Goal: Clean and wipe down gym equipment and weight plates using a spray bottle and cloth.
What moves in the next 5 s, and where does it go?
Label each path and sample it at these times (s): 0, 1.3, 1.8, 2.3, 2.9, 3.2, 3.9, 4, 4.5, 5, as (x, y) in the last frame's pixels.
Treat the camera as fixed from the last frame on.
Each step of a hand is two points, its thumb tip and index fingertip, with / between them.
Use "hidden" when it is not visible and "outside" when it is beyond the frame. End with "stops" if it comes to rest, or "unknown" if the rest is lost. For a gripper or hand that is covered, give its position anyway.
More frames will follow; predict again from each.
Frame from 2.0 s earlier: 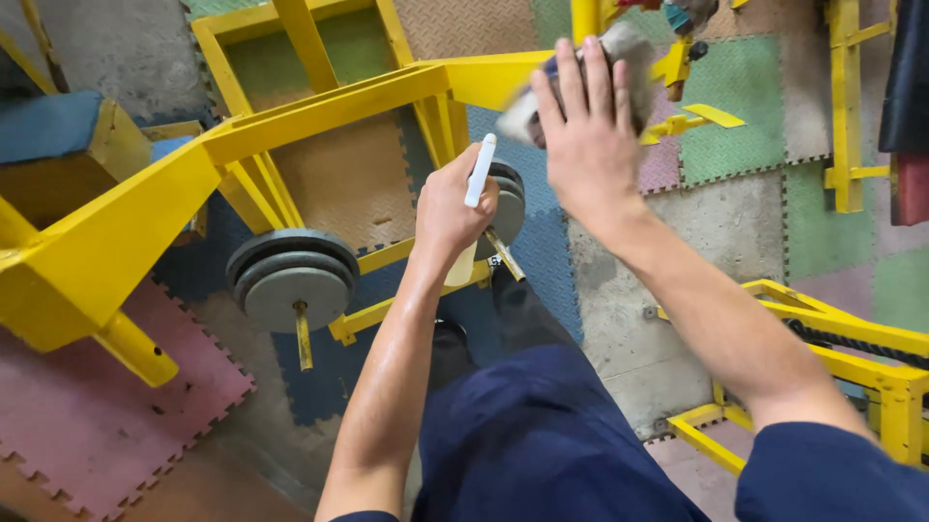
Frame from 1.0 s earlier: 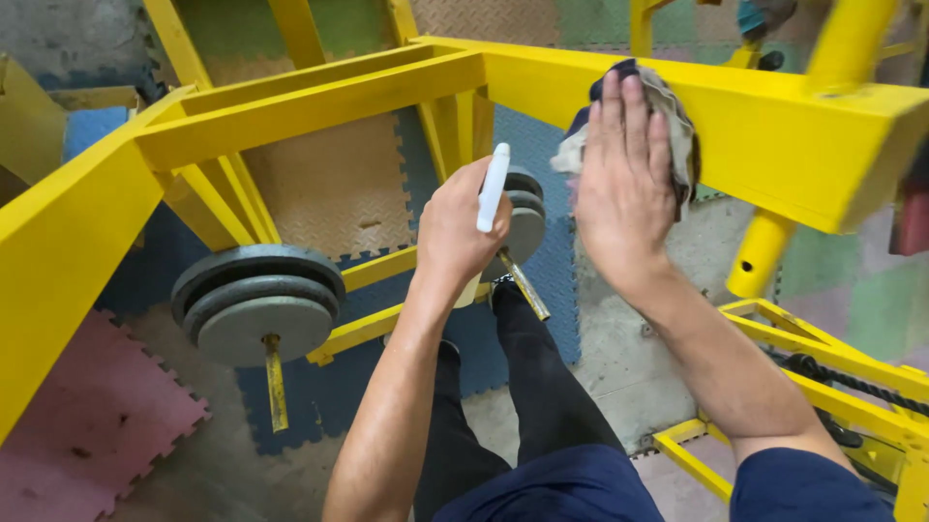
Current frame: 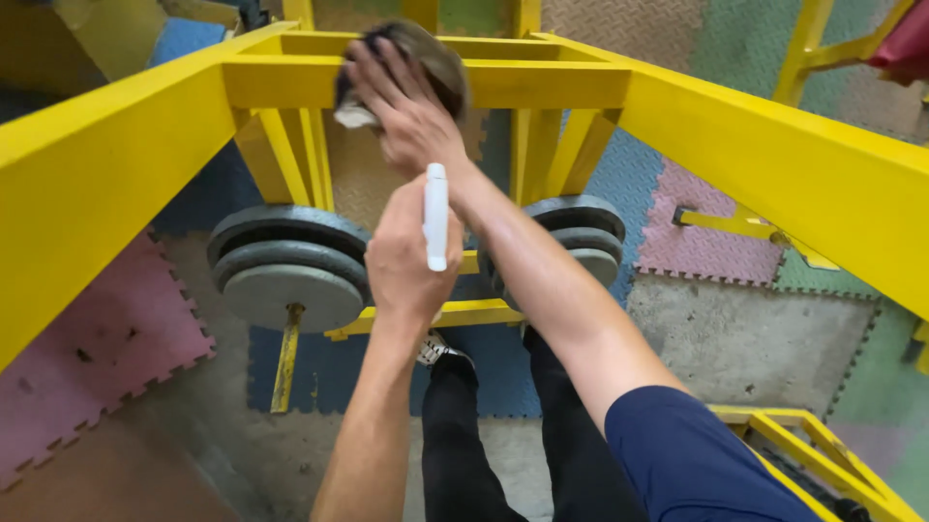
spray bottle with white nozzle: (437, 244) (439, 257) (378, 298) (465, 329) (520, 454) outside outside outside outside hidden
gray-brown cleaning cloth: (402, 78) (541, 111) (385, 81) (567, 149) (558, 335) (594, 418) outside outside outside hidden
left hand: (445, 207)/(433, 174) (451, 227)/(437, 194) (386, 262)/(366, 236) (486, 305)/(477, 278) (539, 430)/(535, 400) outside unknown
right hand: (394, 118)/(364, 53) (508, 128)/(524, 74) (399, 123)/(334, 74) (573, 180)/(557, 129) (579, 357)/(552, 323) (605, 423)/(591, 375) outside outside outside unknown

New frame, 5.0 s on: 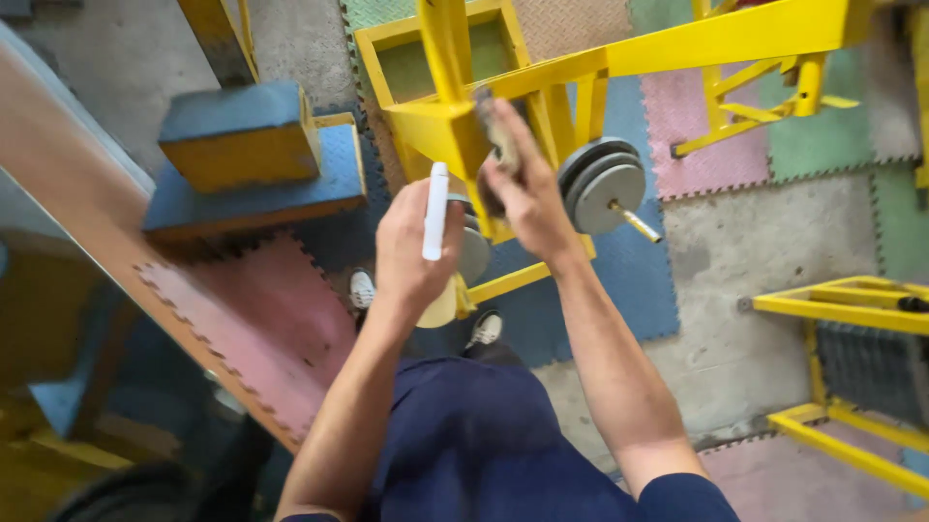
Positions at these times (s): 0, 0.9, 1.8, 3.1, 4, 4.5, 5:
spray bottle with white nozzle: (434, 244) (365, 186) (303, 168) (337, 157) (331, 149) (361, 149) (387, 173)
gray-brown cleaning cloth: (496, 149) (490, 143) (425, 123) (421, 113) (412, 105) (446, 77) outside
left hand: (455, 207)/(447, 188) (393, 165)/(395, 145) (322, 145)/(324, 132) (350, 140)/(350, 131) (353, 124)/(350, 102) (392, 115)/(379, 84) (420, 136)/(409, 100)
right hand: (493, 163)/(505, 107) (453, 174)/(468, 127) (407, 143)/(405, 121) (398, 130)/(398, 104) (379, 126)/(369, 102) (440, 68)/(456, 18) outside

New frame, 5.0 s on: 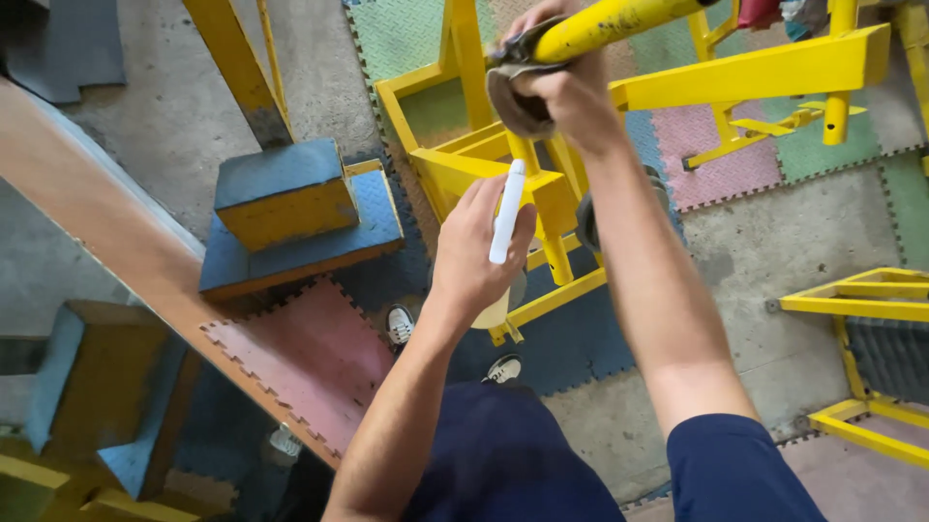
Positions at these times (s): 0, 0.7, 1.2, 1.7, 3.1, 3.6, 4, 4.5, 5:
spray bottle with white nozzle: (501, 244) (496, 248) (511, 256) (498, 288) (510, 358) (474, 332) (453, 326) (442, 316) (443, 311)
gray-brown cleaning cloth: (525, 84) (500, 121) (633, 115) (537, 262) (582, 338) (535, 286) (520, 279) (471, 287) (475, 289)
left hand: (530, 211)/(517, 182) (525, 214)/(513, 181) (542, 225)/(530, 198) (523, 261)/(517, 234) (519, 339)/(511, 337) (480, 319)/(479, 313) (460, 315)/(457, 303) (448, 308)/(443, 292) (447, 303)/(444, 288)
right hand: (518, 85)/(524, 37) (485, 116)/(490, 90) (630, 107)/(636, 92) (535, 244)/(545, 227) (586, 320)/(573, 309) (545, 278)/(545, 274) (525, 273)/(529, 263) (450, 302)/(468, 283) (457, 302)/(471, 283)

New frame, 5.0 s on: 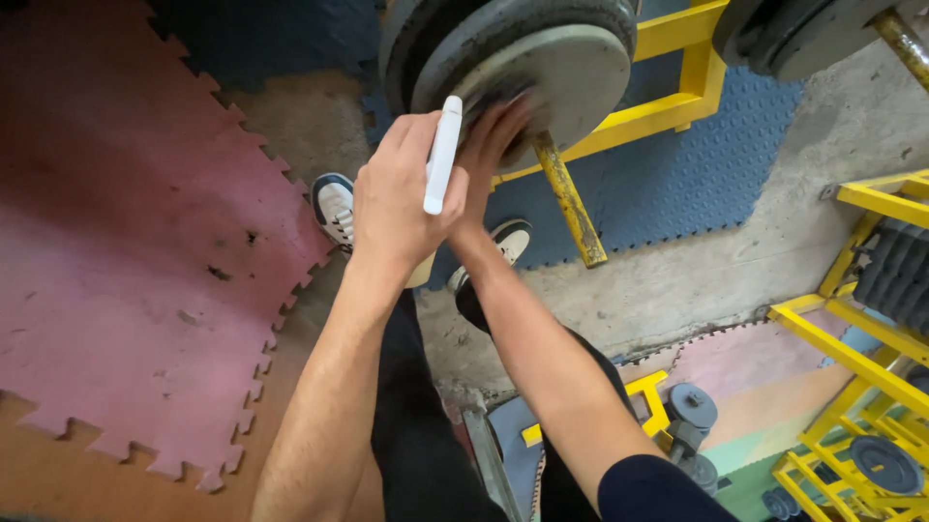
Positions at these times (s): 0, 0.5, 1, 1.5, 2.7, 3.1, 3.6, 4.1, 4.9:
spray bottle with white nozzle: (436, 188) (496, 217) (510, 221) (442, 202) (406, 187) (385, 192) (420, 192) (482, 207) (451, 196)
gray-brown cleaning cloth: (501, 116) (562, 143) (564, 90) (544, 30) (512, 24) (453, 64) (471, 151) (615, 153) (569, 16)
left hand: (451, 165)/(446, 115) (506, 208)/(506, 162) (527, 207)/(520, 163) (453, 179)/(444, 137) (416, 161)/(409, 121) (390, 163)/(376, 119) (430, 173)/(421, 130) (495, 190)/(488, 149) (461, 175)/(453, 129)
right hand: (450, 140)/(496, 100) (555, 167)/(543, 147) (562, 126)/(537, 109) (480, 43)/(486, 23) (459, 68)/(462, 15) (438, 113)/(428, 54) (449, 186)/(436, 158) (598, 167)/(598, 145) (541, 32)/(543, 20)

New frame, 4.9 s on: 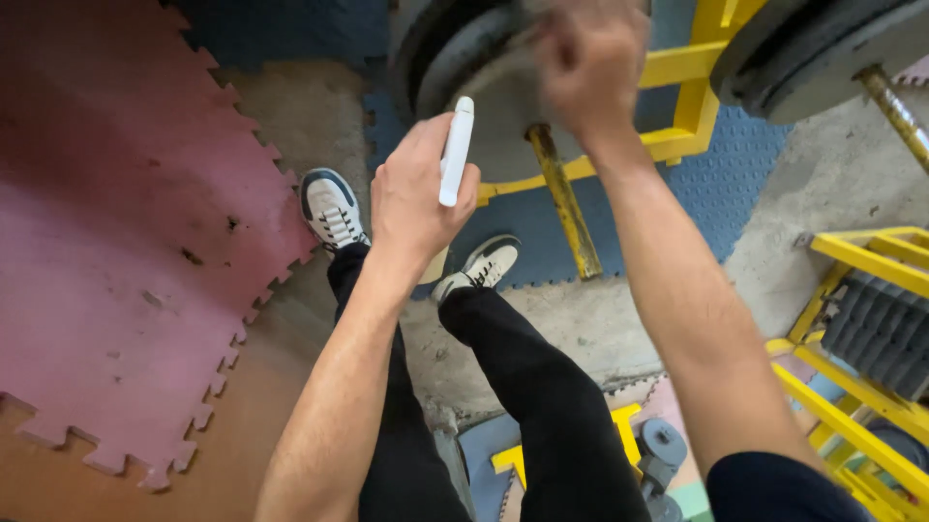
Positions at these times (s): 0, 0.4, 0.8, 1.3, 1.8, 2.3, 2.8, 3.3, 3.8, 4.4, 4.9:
spray bottle with white nozzle: (449, 183) (426, 127) (352, 130) (390, 109) (495, 94) outside (469, 21) (433, 16) outside (459, 34) (571, 165)
gray-brown cleaning cloth: (581, 22) (659, 4) (414, 23) outside (660, 30) outside outside outside outside outside outside
left hand: (461, 163)/(457, 115) (444, 105)/(443, 80) (366, 101)/(355, 42) (403, 88)/(392, 27) (513, 84)/(512, 17) outside outside outside outside (484, 8)/outside (602, 138)/(610, 39)
right hand: (551, 34)/(555, 22) outside (383, 80)/(379, 45) outside (657, 34)/(645, 41) outside outside outside outside outside (605, 37)/outside

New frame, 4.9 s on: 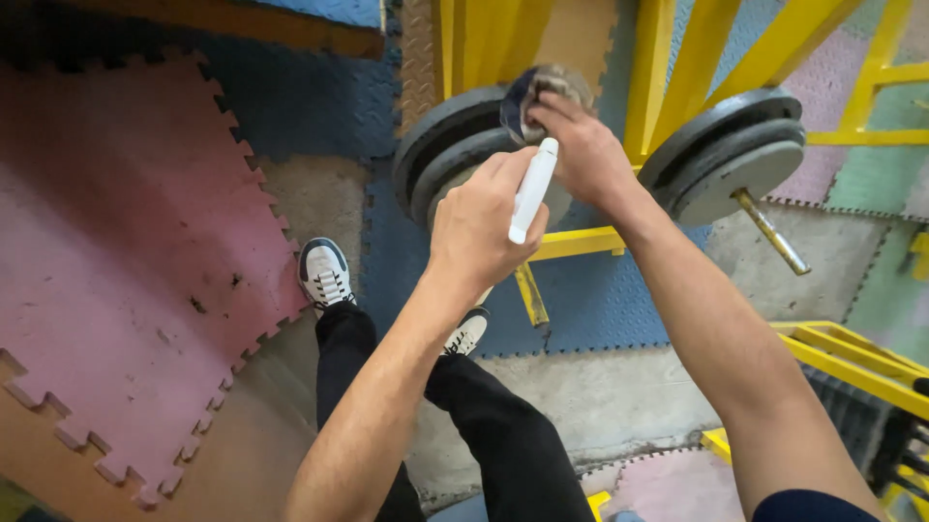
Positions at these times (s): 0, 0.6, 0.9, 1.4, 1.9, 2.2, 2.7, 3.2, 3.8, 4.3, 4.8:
spray bottle with white nozzle: (518, 218) (674, 275) (720, 265) (780, 157) (808, 90) (829, 58) (864, 72) (890, 89) (765, 205) (757, 203) (730, 230)
gray-brown cleaning cloth: (543, 104) (670, 174) (698, 204) (736, 149) outside outside outside outside (817, 172) (747, 165) (739, 172)
left hand: (536, 203)/(538, 149) (691, 261)/(713, 213) (741, 244)/(760, 203) (799, 137)/(816, 100) (809, 69)/(851, 7) (822, 40)/outside (870, 56)/(898, 8) (893, 78)/outside (781, 199)/(775, 191) (773, 196)/(776, 172) (745, 224)/(749, 203)
right hand: (545, 149)/(535, 112) (678, 202)/(665, 176) (708, 213)/(703, 190) (746, 153)/(742, 131) outside outside outside outside (837, 164)/(840, 145) (727, 169)/(754, 165) (745, 164)/(766, 165)

